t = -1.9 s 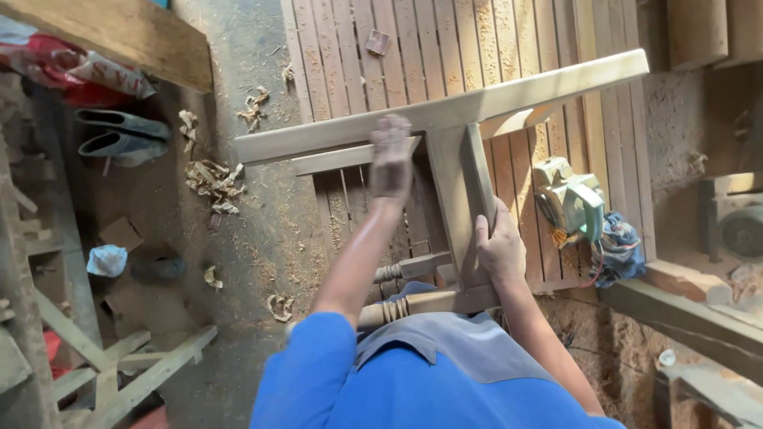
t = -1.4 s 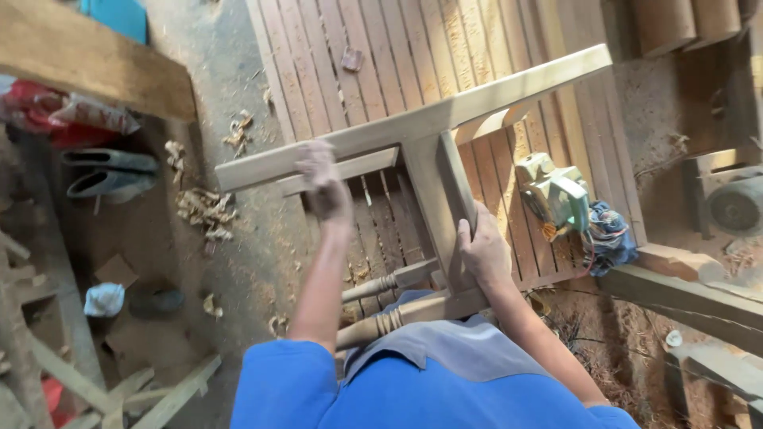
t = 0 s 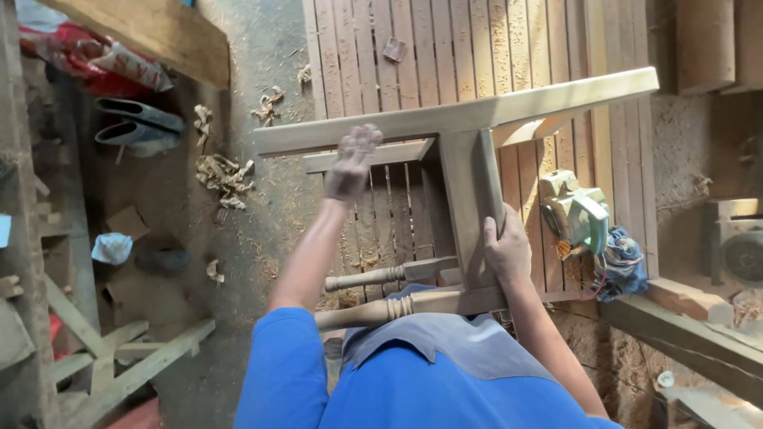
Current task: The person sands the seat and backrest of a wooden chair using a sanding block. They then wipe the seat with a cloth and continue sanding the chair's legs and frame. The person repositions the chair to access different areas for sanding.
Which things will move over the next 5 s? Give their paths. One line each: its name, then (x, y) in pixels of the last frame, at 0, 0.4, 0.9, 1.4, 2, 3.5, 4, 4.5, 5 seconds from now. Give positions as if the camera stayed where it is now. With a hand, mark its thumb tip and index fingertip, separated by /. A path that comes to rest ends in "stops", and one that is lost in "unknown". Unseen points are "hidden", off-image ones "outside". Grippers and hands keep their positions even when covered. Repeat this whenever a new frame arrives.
folded sandpaper piece: hidden hidden hidden hidden hidden hidden hidden (483, 241) (478, 177)
left hand: (363, 149)/(379, 133) (322, 150)/(324, 129) (293, 148)/(296, 125) (411, 143)/(428, 123) (322, 161)/(326, 134) (426, 155)/(453, 126) (460, 266)/(481, 238) (422, 269)/(427, 256) (431, 275)/(421, 269)
right hand: (489, 219)/(500, 202) (490, 219)/(501, 203) (487, 218)/(497, 204) (488, 214)/(498, 199) (486, 213)/(496, 199) (498, 208)/(504, 193) (504, 230)/(508, 212) (436, 272)/(462, 240) (453, 199)/(463, 185)

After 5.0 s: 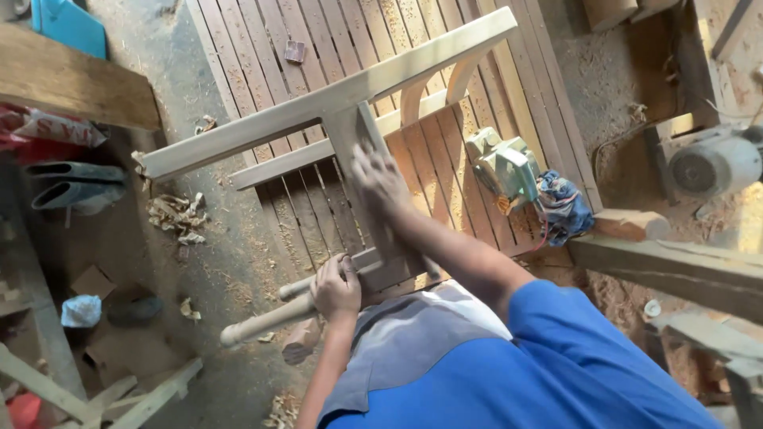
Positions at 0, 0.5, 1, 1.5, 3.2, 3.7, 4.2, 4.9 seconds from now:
wooden chair: (364, 179) (365, 181) (372, 184) (375, 186) (368, 190) (362, 188) (359, 196) (373, 173)
folded sandpaper piece: (367, 153) (405, 220) (372, 137) (369, 132) (369, 93) (369, 91) (478, 26) outside
left hand: (350, 258)/(344, 255) (359, 245)/(353, 250) (361, 245)/(356, 252) (364, 247)/(359, 256) (358, 242)/(352, 251) (357, 243)/(352, 251) (252, 164)/(264, 174) (216, 118)/(240, 133)
right hand: (349, 180)/(355, 164) (403, 222)/(406, 223) (367, 143)/(373, 145) (366, 134)/(372, 138) (374, 89)/(364, 85) (391, 78)/(384, 79) (478, 14)/(484, 26) outside

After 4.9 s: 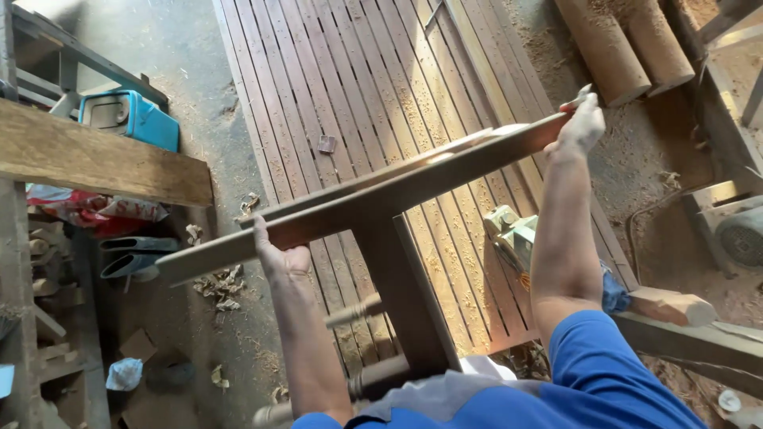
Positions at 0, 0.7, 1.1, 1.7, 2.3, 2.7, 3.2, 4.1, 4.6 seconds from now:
wooden chair: (391, 250) (394, 238) (394, 264) (379, 267) (370, 268) (359, 272) stops
folded sandpaper piece: (582, 94) (628, 281) (595, 311) (488, 353) (240, 389) (269, 384) (304, 375) (321, 389) (244, 405)
left hand: (252, 216)/(272, 223) (274, 337)/(293, 337) (286, 370)/(298, 365) (199, 373)/(181, 410) (162, 396)/(180, 388) (252, 402)/(256, 375) (300, 385)/(296, 386) outside/(261, 428) outside
right hand: (592, 93)/(573, 106) (638, 286)/(615, 295) (595, 307)/(592, 311) (487, 357)/(479, 351) (237, 385)/(237, 380) (285, 377)/(278, 366) (313, 371)/(317, 366) (336, 393)/(328, 396) (262, 411)/(245, 413)

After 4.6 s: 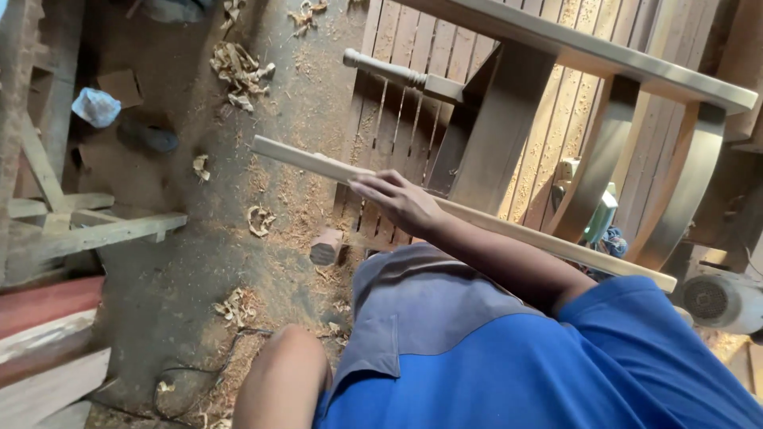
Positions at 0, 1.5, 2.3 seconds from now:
wooden chair: (501, 129) (516, 141) (513, 139)
folded sandpaper piece: (360, 184) (324, 184) (298, 161)
left hand: (336, 208)/(330, 194) (272, 132)/(281, 117) (266, 134)/(268, 110)
right hand: (374, 198)/(359, 191) (329, 190)/(314, 186) (305, 176)/(293, 159)

